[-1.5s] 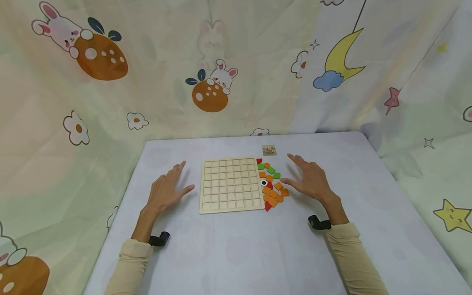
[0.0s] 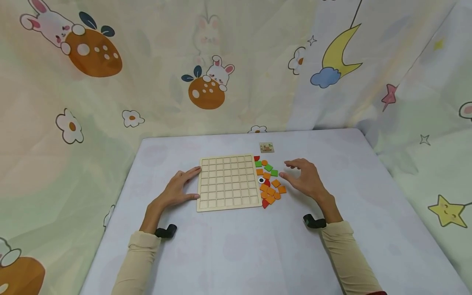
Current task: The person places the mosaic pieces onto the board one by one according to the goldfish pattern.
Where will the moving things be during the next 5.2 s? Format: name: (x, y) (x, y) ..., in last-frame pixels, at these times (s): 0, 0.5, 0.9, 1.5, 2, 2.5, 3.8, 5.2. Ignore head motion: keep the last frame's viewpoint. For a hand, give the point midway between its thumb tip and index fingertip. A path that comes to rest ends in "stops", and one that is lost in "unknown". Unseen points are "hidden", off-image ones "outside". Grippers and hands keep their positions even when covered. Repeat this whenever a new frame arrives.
orange pentagon tile: (277, 196) (277, 196) (277, 196) (277, 196) (278, 196) (278, 196) (275, 192) (257, 189)
right hand: (284, 170) (284, 170) (281, 175) (278, 192) (278, 198) (278, 198) (275, 194) (257, 191)

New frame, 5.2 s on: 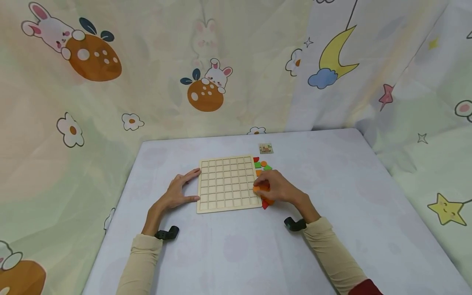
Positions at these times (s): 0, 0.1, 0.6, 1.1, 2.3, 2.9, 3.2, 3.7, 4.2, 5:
orange pentagon tile: (257, 189) (255, 189) (246, 188) (233, 188) (206, 189) stops
right hand: (257, 192) (255, 191) (246, 190) (234, 189) (207, 190) (204, 191) (204, 191) (204, 192) (208, 189) (228, 174)

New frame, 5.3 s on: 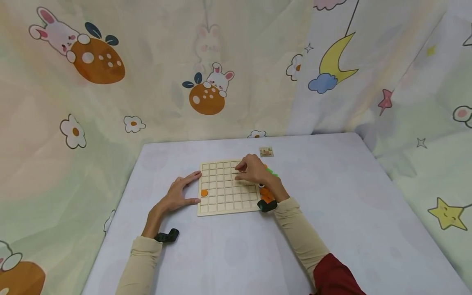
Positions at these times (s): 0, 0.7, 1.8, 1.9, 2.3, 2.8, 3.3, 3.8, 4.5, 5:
orange pentagon tile: hidden hidden (264, 167) (264, 167) (264, 167) (262, 165) (251, 169) (242, 172) (228, 175) (216, 178)
right hand: (237, 175) (256, 169) (264, 168) (264, 168) (264, 167) (262, 165) (251, 169) (242, 172) (227, 176) (215, 179)

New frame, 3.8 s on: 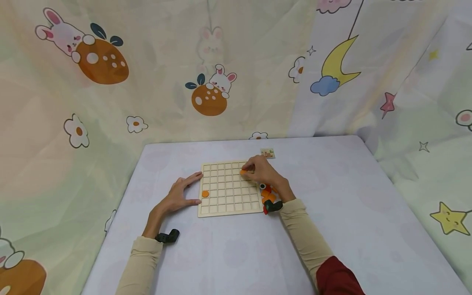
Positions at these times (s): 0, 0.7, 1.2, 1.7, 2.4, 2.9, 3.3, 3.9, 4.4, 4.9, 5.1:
orange pentagon tile: (243, 173) (229, 176) (217, 178) (212, 179) (207, 180) stops
right hand: (244, 174) (229, 177) (216, 179) (211, 179) (206, 179) (205, 179) (205, 179) (213, 179) (241, 182) (261, 190) (264, 197)

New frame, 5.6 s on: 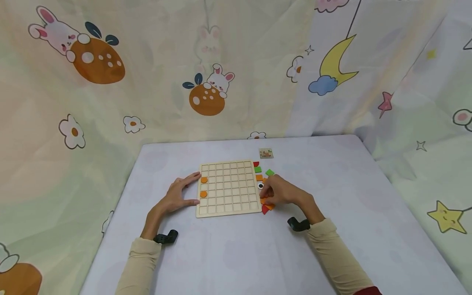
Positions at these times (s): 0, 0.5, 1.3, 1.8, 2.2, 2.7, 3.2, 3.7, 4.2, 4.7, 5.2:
orange pentagon tile: (263, 201) (263, 200) (264, 198) (260, 195) (250, 195) (240, 196) (231, 197) (219, 199) (213, 201) stops
right hand: (263, 202) (263, 201) (263, 200) (260, 197) (250, 197) (240, 198) (231, 198) (219, 200) (213, 202) stops

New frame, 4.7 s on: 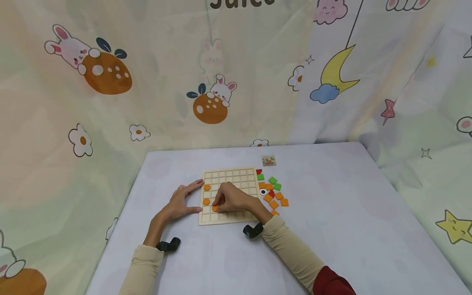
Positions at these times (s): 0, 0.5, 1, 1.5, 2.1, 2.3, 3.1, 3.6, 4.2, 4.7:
red quarter-circle tile: (268, 217) (268, 217) (268, 217) (268, 217) (268, 217) (268, 217) (268, 216) (268, 215) (268, 212) (259, 206)
right hand: (215, 209) (215, 210) (214, 210) (228, 203) (264, 196) (268, 205) (269, 220) (269, 219) (270, 216) (261, 210)

